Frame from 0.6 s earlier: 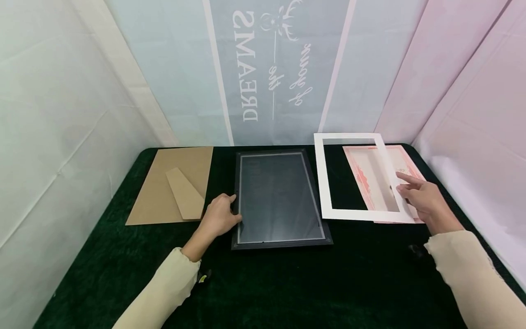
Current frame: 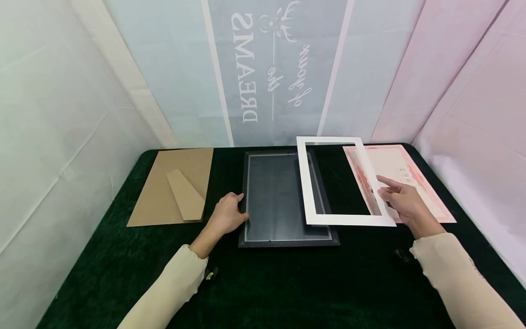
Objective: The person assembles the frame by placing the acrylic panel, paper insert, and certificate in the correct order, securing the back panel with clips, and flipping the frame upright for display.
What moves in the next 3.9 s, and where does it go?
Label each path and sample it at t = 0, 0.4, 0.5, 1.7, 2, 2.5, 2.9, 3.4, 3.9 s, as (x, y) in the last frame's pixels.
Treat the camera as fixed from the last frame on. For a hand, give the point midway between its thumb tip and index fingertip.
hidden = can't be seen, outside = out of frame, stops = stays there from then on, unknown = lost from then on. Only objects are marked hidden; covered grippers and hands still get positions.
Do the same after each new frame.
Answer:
white paper mat border: (339, 179) (331, 179) (328, 179) (304, 182) (301, 183) (290, 187) (285, 191) stops
left hand: (248, 205) (254, 196) (257, 194) (270, 186) (266, 186) (256, 191) (251, 193) stops
right hand: (384, 184) (376, 183) (372, 184) (350, 185) (345, 186) (335, 188) (328, 193) stops

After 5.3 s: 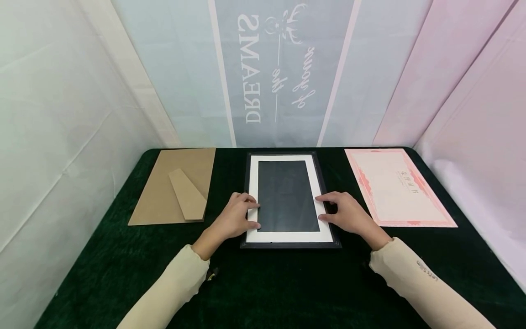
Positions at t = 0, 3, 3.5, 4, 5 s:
pink-bordered certificate: (396, 186) (397, 186) (398, 186) (397, 185) (383, 166)
right hand: (324, 209) (445, 200) (452, 198) (446, 184) (418, 153)

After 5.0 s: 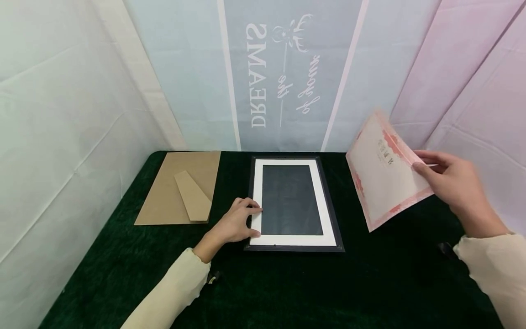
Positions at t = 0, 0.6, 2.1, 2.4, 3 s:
pink-bordered certificate: (386, 172) (356, 173) (319, 199) (312, 206) (310, 210)
left hand: (265, 224) (265, 223) (272, 192) (279, 192) (278, 198)
right hand: (420, 159) (377, 167) (306, 213) (295, 222) (291, 225)

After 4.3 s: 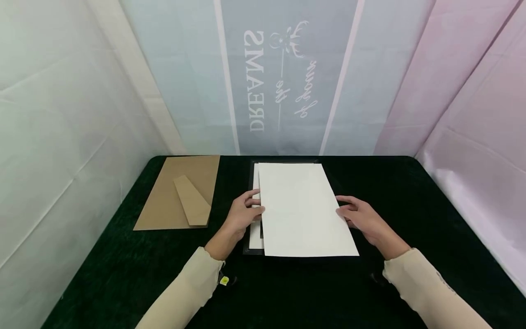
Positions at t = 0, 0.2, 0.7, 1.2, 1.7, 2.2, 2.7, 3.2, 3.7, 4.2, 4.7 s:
pink-bordered certificate: (300, 207) (298, 206) (292, 202) stops
left hand: (266, 200) (264, 199) (259, 200) (256, 205) (256, 204) (270, 221) (270, 228) (270, 229) (271, 231) (270, 228) (235, 206)
right hand: (342, 203) (340, 201) (333, 197) (328, 197) (328, 200) (315, 212) (313, 222) (311, 222) (311, 229) stops

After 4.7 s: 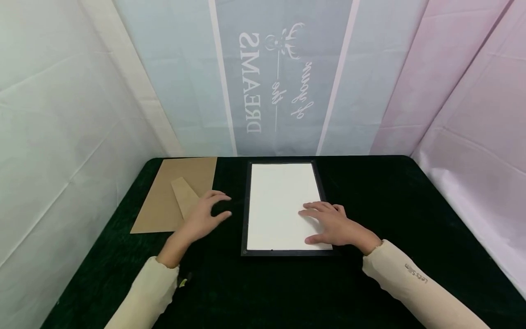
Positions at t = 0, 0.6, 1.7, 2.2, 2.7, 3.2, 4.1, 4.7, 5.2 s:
brown back panel with stand: (178, 194) (178, 194) (179, 195) (179, 195) (179, 197) (181, 198) (183, 202) (191, 199) (205, 195)
left hand: (232, 208) (163, 203) (149, 211) (145, 206) (143, 211) (144, 214) (147, 215) (157, 214) (170, 207)
right hand: (307, 229) (274, 211) (211, 213) (212, 217) (209, 218) (205, 219) (212, 217) (220, 206) (237, 202)

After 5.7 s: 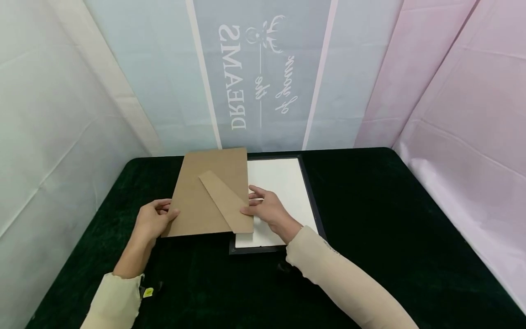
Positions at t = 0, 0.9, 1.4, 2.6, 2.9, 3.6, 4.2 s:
brown back panel with stand: (211, 191) (250, 192) (265, 196) (275, 199) stops
left hand: (175, 208) (214, 208) (229, 212) (241, 215) (242, 216) (239, 216) (257, 232)
right hand: (247, 199) (290, 201) (305, 204) (315, 207) (314, 207) (314, 209) (306, 217)

